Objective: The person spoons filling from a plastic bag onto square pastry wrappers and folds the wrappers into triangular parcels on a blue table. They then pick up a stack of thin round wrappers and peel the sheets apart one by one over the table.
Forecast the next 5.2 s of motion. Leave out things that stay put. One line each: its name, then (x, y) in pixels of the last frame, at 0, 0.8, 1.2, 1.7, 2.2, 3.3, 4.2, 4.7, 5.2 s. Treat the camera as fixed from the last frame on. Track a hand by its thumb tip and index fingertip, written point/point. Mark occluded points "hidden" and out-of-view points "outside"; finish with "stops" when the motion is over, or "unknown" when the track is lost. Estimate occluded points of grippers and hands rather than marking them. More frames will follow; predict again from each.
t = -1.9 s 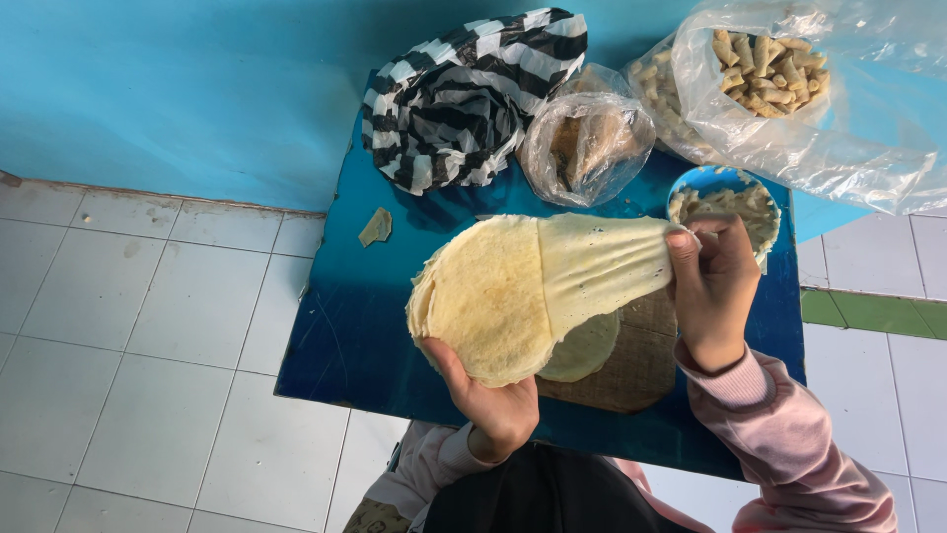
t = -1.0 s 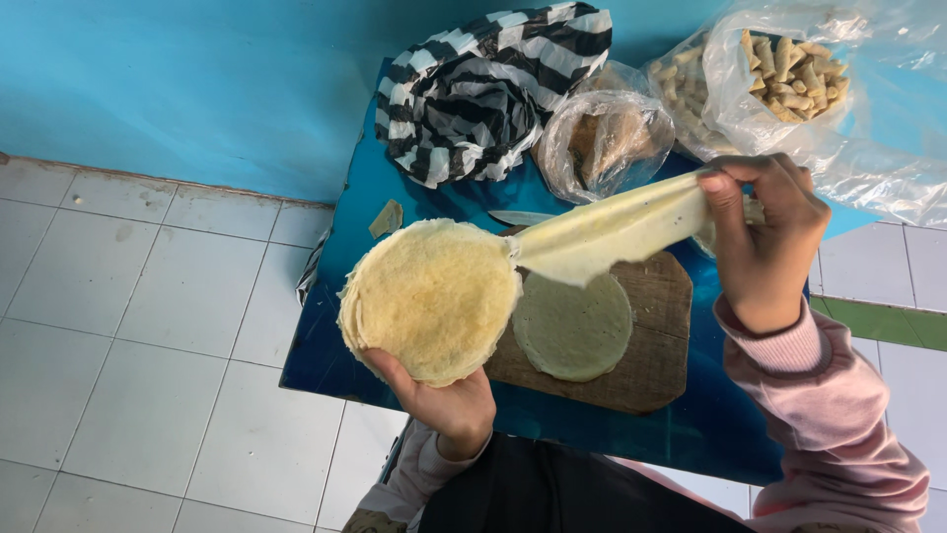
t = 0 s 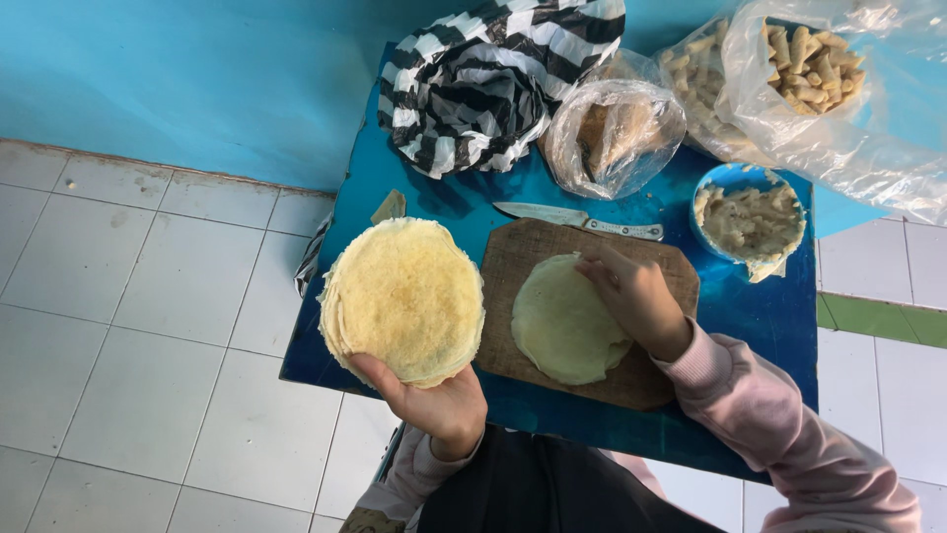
stack of thin round wrappers: (402, 302) (492, 282) (549, 289) (576, 306) (574, 308) (589, 325) (563, 321) (556, 316) (546, 311)
thin round pastry wrapper: (570, 318) (590, 319) (583, 315) (573, 308) (560, 298) stops
thin round pastry wrapper: hidden hidden hidden hidden hidden hidden (585, 312) (574, 312) (563, 306)
left hand: (350, 367)/(344, 308) (419, 314)/(447, 265) (460, 316)/(513, 269) (500, 334)/(559, 295) (515, 333)/(558, 296) (553, 337)/(580, 310) (517, 333)/(551, 297) (513, 334)/(537, 295) (491, 332)/(522, 287)
right hand: (580, 269)/(584, 255) (588, 258)/(603, 224) (578, 376)/(587, 347) (557, 378)/(582, 341) (590, 334)/(589, 314) (585, 342)/(605, 335) (589, 324)/(592, 320) (564, 330)/(575, 316) (605, 305)/(594, 286)

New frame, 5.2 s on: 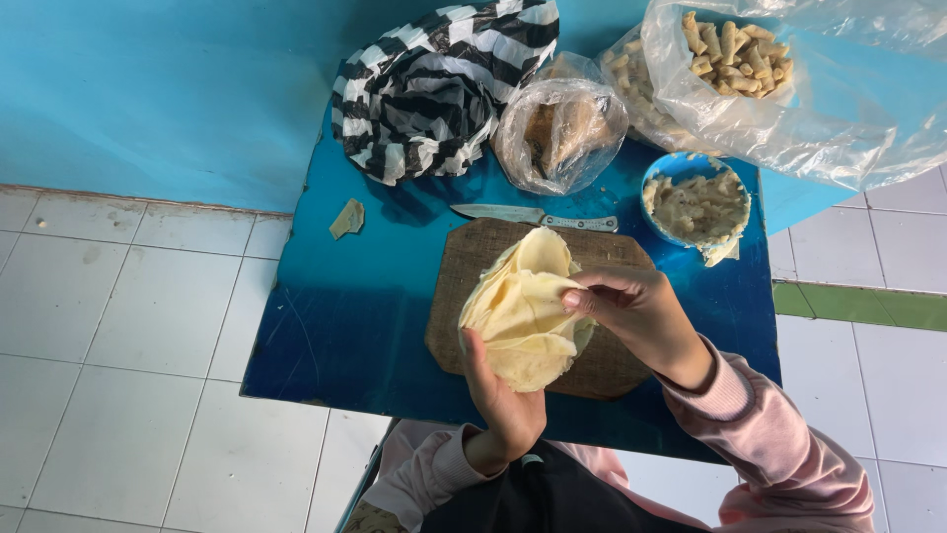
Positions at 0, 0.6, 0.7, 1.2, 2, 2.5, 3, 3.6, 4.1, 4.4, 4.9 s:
stack of thin round wrappers: (516, 312) (497, 311) (502, 315) (487, 321) (446, 328) (379, 323) (418, 315) (452, 310) (472, 307) (486, 314) (503, 318)
thin round pastry wrapper: (533, 306) (517, 304) (522, 311) (510, 311) (621, 239) (531, 315) (541, 307) (529, 296) stops
thin round pastry wrapper: hidden hidden hidden hidden hidden hidden hidden hidden (472, 314) (482, 298) (501, 291)
left hand: (461, 337)/(493, 291) (443, 355)/(462, 305) (447, 361)/(468, 308) (463, 360)/(458, 331) (368, 367)/(379, 318) (321, 379)/(320, 329) (357, 356)/(367, 311) (389, 345)/(413, 298) (413, 348)/(450, 296) (450, 337)/(461, 297) (500, 349)/(478, 303)
right hand: (574, 302)/(562, 285) (561, 301)/(551, 291) (550, 303)/(545, 293) (512, 312)/(518, 298) (667, 177)/(685, 172) (549, 271)/(559, 256) (543, 267)/(559, 248) (519, 379)/(523, 351) (494, 363)/(492, 336) (509, 301)/(496, 285) (512, 298)/(516, 274)

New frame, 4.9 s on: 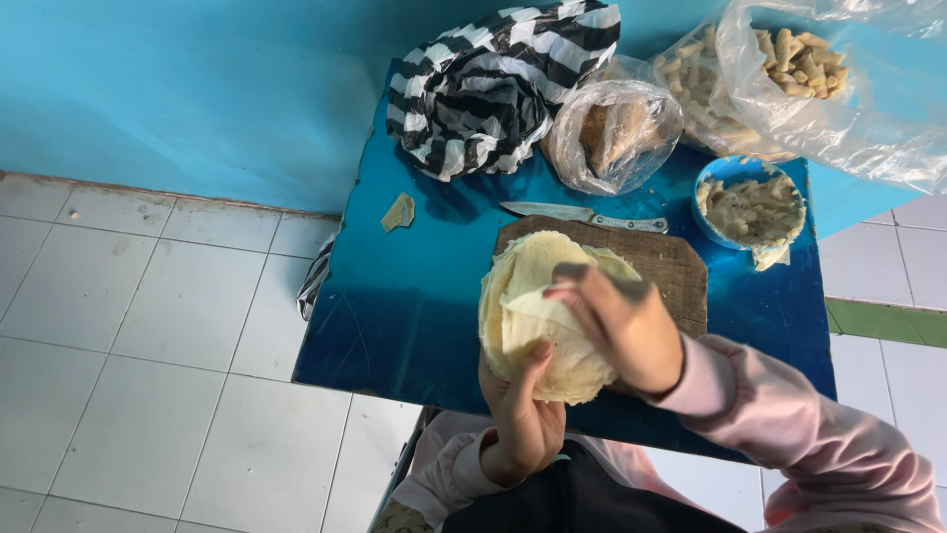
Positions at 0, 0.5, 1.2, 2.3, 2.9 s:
stack of thin round wrappers: (543, 317) (551, 330) (556, 333) (455, 316) (513, 314)
thin round pastry wrapper: (546, 289) (617, 256) (658, 200) (580, 312) (601, 282)
left hand: (541, 347)/(517, 302) (537, 352)/(528, 306) (540, 355)/(533, 308) (422, 342)/(412, 304) (486, 335)/(483, 296)
right hand: (556, 296)/(561, 273) (611, 185)/(614, 178) (674, 117)/(679, 112) (582, 260)/(596, 250) (554, 370)/(548, 324)

